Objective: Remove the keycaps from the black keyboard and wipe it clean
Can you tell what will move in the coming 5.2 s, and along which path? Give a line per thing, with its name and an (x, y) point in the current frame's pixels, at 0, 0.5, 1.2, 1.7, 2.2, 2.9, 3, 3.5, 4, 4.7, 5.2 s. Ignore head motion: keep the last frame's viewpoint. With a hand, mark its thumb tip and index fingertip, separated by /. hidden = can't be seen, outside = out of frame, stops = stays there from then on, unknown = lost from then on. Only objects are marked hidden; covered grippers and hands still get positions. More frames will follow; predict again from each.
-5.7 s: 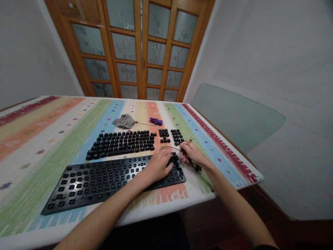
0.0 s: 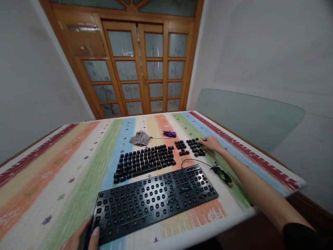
black keyboard: hidden hidden (158, 198) (159, 197) (167, 190) (170, 196) (170, 198) (172, 196) stops
wire keycap puller with black handle: (204, 140) (206, 140) (218, 172) (218, 185) (223, 181) (223, 169) (216, 161) (202, 151) (201, 151) (225, 164) (231, 168)
right hand: (198, 141)/(204, 146) (201, 141)/(204, 146) (210, 172)/(209, 173) (213, 183)/(210, 185) (219, 180)/(217, 183) (217, 169)/(215, 170) (210, 161)/(207, 162) (198, 154)/(195, 155) (197, 155)/(196, 155) (216, 165)/(216, 164) (224, 168)/(223, 164)

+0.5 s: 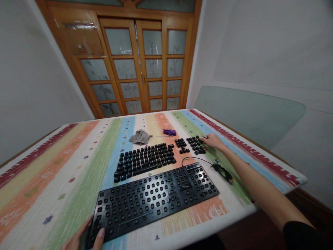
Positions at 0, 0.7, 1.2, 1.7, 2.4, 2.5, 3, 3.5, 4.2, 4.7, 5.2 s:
black keyboard: hidden (159, 196) (160, 195) (167, 188) (170, 193) (170, 195) (173, 193) stops
wire keycap puller with black handle: (206, 138) (218, 169) (218, 182) (224, 179) (223, 167) (217, 159) (202, 149) (201, 149) (226, 161) (232, 165) (233, 176)
right hand: (201, 139)/(204, 144) (210, 170)/(209, 171) (213, 181)/(211, 183) (219, 177)/(217, 180) (218, 166)/(215, 167) (211, 159)/(208, 160) (198, 152)/(196, 153) (197, 153)/(196, 153) (217, 163)/(217, 161) (225, 166)/(224, 162) (227, 169)/(228, 174)

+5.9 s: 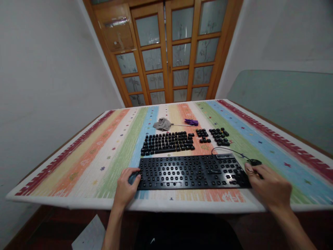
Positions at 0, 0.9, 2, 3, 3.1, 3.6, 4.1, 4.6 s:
wire keycap puller with black handle: (255, 173) hidden (255, 171) (255, 171) (256, 171) (267, 152) (256, 148) (258, 149)
left hand: (139, 174)/(140, 172) (129, 150)/(126, 143) (123, 135)/(125, 131) (130, 137)/(124, 125) (130, 137)/(124, 126) (132, 136)/(125, 125) (139, 133)/(137, 123) (165, 125)/(163, 116)

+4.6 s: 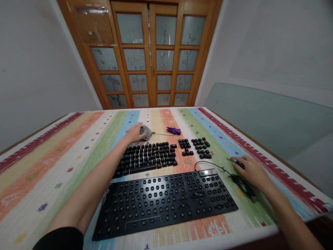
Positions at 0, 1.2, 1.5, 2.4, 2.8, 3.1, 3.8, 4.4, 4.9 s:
black keyboard: (166, 199) (166, 199) (166, 199) (173, 200) (174, 200) (174, 198) stops
purple cleaning cloth: (174, 131) (163, 123) (140, 148) (113, 185) (116, 185) (115, 189) stops
left hand: (145, 134)/(143, 124) (155, 117)/(159, 118) (132, 136)/(137, 138) (114, 209)/(101, 187) (119, 212)/(103, 186) stops
right hand: (233, 163)/(230, 159) (228, 158)/(227, 153) (163, 163)/(161, 151) (116, 182)/(112, 184) (119, 189)/(121, 188) (116, 193)/(119, 192) (115, 189)/(114, 189) (116, 196)/(116, 194) (113, 198)/(111, 196)

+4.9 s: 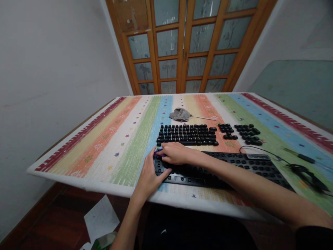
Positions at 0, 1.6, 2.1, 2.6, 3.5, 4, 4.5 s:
purple cleaning cloth: (160, 152) (190, 153) (206, 153) (216, 153) (237, 152) (196, 144) (162, 149)
right hand: (163, 157)/(159, 157) (195, 157)/(190, 158) (208, 157)/(204, 159) unknown

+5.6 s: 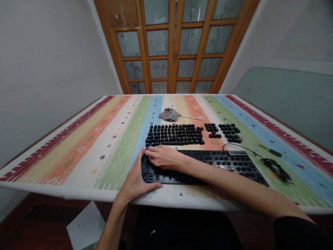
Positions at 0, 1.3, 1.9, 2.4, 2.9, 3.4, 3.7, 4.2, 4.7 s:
purple cleaning cloth: (147, 149) hidden (162, 141) (159, 149) (166, 148) (174, 149) (173, 149) (182, 150) (190, 150)
right hand: (151, 161)/(154, 161) (145, 175)/(149, 175) (165, 144)/(156, 143) (162, 151)/(157, 152) (170, 150)/(164, 151) (178, 154)/(171, 152) (178, 154)/(172, 152) (188, 151)/(179, 152) (191, 146)/(191, 150)

